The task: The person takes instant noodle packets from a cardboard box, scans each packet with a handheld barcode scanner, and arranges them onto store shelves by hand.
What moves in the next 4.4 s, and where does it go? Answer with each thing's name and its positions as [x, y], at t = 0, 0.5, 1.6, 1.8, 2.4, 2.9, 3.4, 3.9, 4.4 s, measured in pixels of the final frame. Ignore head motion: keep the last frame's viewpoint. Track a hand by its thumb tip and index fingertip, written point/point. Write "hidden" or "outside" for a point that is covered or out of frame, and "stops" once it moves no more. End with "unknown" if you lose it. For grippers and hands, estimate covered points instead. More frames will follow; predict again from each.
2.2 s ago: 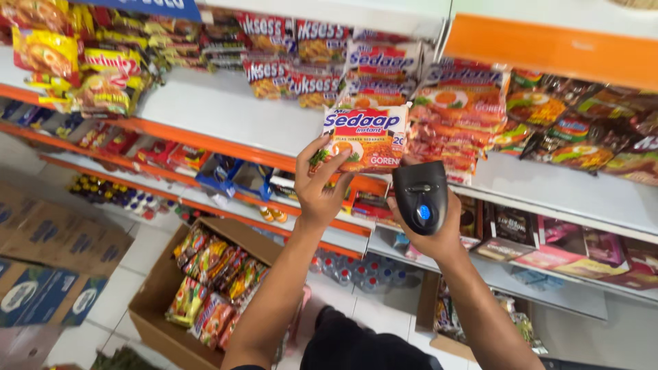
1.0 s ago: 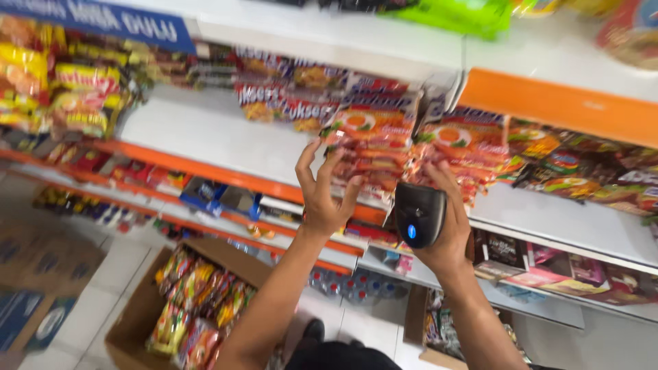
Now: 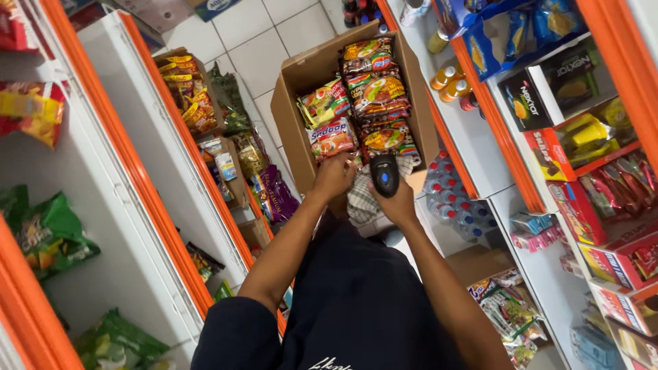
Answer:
black handheld barcode scanner: [385, 175] [394, 176] [457, 181] [461, 191] [476, 206] [476, 208] [456, 214] [425, 215] [501, 255]
white-orange Mie Sedaap noodle packet: [332, 139] [331, 138] [410, 137] [423, 145] [432, 148] [429, 144] [432, 134] [435, 133] [460, 193]
left hand: [355, 166]/[353, 155] [348, 151]/[355, 121] [390, 136]/[394, 100] [402, 133]/[418, 126] [418, 156]/[430, 149] [420, 162]/[428, 151] [421, 154]/[428, 142] [423, 151]/[428, 142] [444, 218]/[458, 208]
right hand: [369, 186]/[380, 179] [375, 181]/[388, 173] [424, 178]/[444, 169] [432, 188]/[446, 180] [441, 195]/[461, 192] [438, 196]/[458, 196] [428, 209]/[432, 207] [397, 214]/[401, 218] [460, 239]/[505, 229]

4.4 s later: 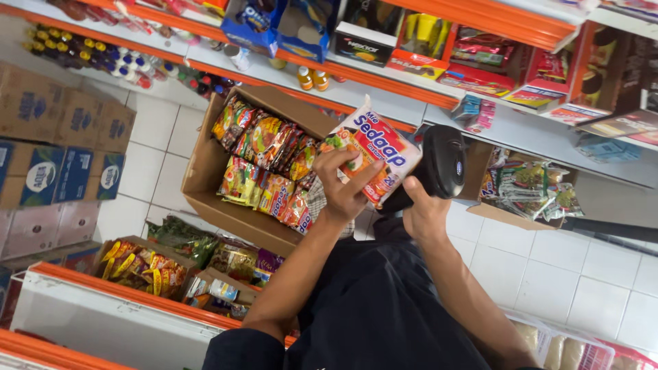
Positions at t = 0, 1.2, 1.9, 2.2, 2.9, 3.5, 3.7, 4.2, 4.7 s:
black handheld barcode scanner: [441, 162] outside outside outside outside outside outside [396, 151] [383, 150]
white-orange Mie Sedaap noodle packet: [370, 154] outside outside outside outside outside outside hidden hidden
left hand: [384, 176]/[378, 165] outside outside outside outside outside outside [380, 173]/[375, 158] [348, 163]/[345, 168]
right hand: [405, 180]/[427, 142] outside outside outside outside outside outside [391, 170]/[391, 167] [375, 164]/[368, 155]

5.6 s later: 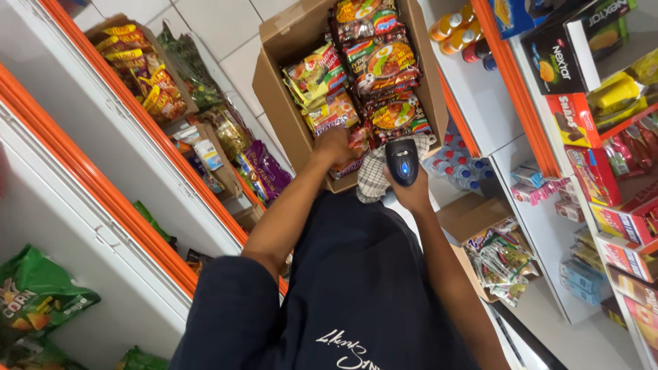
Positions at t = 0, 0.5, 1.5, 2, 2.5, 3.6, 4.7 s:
black handheld barcode scanner: [402, 161] [434, 164] [501, 209] [499, 213] [502, 218] [500, 214] [446, 222]
white-orange Mie Sedaap noodle packet: [350, 152] [375, 147] [445, 151] [452, 151] [465, 150] [452, 156] [458, 133]
left hand: [360, 155]/[347, 142] [375, 119]/[385, 124] [423, 159]/[430, 152] [435, 160]/[441, 149] [452, 171]/[457, 154] [444, 177]/[449, 164] [450, 153]/[459, 144]
right hand: [384, 170]/[394, 162] [411, 168]/[417, 155] [466, 199]/[485, 193] [456, 204]/[477, 200] [463, 206]/[482, 202] [460, 205]/[481, 199] [417, 222]/[419, 221]

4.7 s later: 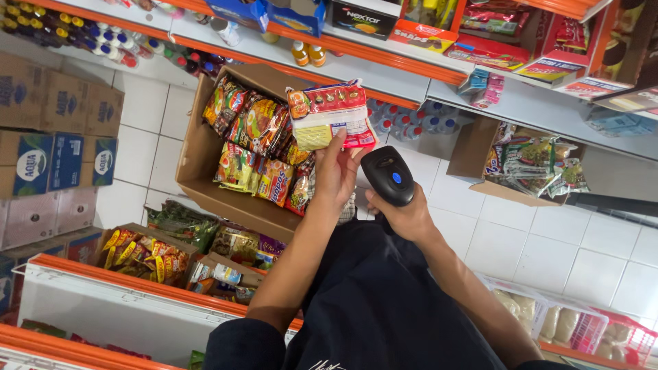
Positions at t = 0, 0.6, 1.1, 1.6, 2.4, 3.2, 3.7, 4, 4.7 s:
black handheld barcode scanner: [389, 176] [462, 134] [515, 117] [573, 116] [521, 127] [587, 74] outside outside outside
white-orange Mie Sedaap noodle packet: [331, 116] [375, 120] [466, 146] [504, 127] [518, 77] [554, 99] outside outside outside
left hand: [342, 132]/[344, 120] [385, 145]/[381, 130] [475, 145]/[478, 120] [481, 106]/[473, 114] [481, 90]/[479, 95] [587, 141]/[573, 143] [625, 81]/[622, 11] outside outside
right hand: [368, 195]/[373, 192] [423, 149]/[435, 138] [482, 142]/[490, 127] [542, 128]/[541, 119] [502, 147]/[501, 128] [581, 82]/[553, 70] [626, 70]/outside outside outside

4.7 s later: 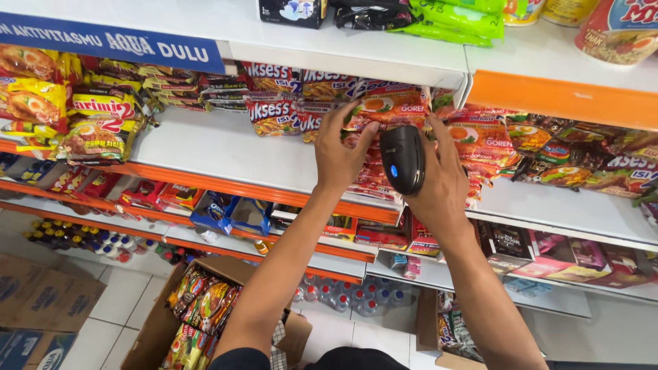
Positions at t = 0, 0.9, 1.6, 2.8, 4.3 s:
black handheld barcode scanner: [402, 158] [284, 295] [267, 313] [269, 288] [265, 319]
dark Indomie Hype Abis noodle packet: hidden [228, 322] [244, 310] [215, 322] [230, 288]
checkered cloth: [278, 344] [235, 368] [251, 364] stops
left hand: [375, 124]/[357, 101] [265, 328]/[250, 317] [256, 325]/[247, 337] [222, 325]/[192, 305] [223, 310]/[228, 298]
right hand: [396, 171]/[420, 128] [279, 313]/[284, 302] [262, 326]/[262, 307] [256, 312]/[257, 292] [253, 343]/[259, 324]

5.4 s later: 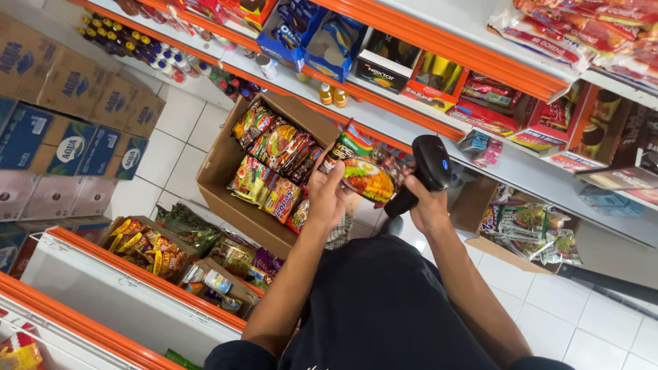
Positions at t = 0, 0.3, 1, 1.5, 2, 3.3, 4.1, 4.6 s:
black handheld barcode scanner: [430, 164] [436, 172] [469, 202] [618, 235] outside [577, 206] [349, 206] [360, 192]
dark Indomie Hype Abis noodle packet: [366, 169] [369, 169] [406, 181] [550, 198] outside outside hidden hidden
dark Indomie Hype Abis noodle packet: [277, 143] [277, 143] [277, 143] [277, 143] [277, 143] [277, 143] [277, 143] [290, 147]
left hand: [341, 165]/[340, 146] [329, 160]/[338, 149] [366, 165]/[378, 160] [495, 177]/[502, 177] outside [547, 184]/[553, 179] [302, 181]/[292, 177] [285, 169]/[285, 176]
right hand: [406, 179]/[413, 163] [406, 183]/[419, 169] [434, 207]/[452, 196] [575, 228]/[597, 224] outside [560, 209]/[583, 182] [347, 220]/[347, 202] [350, 208]/[356, 205]

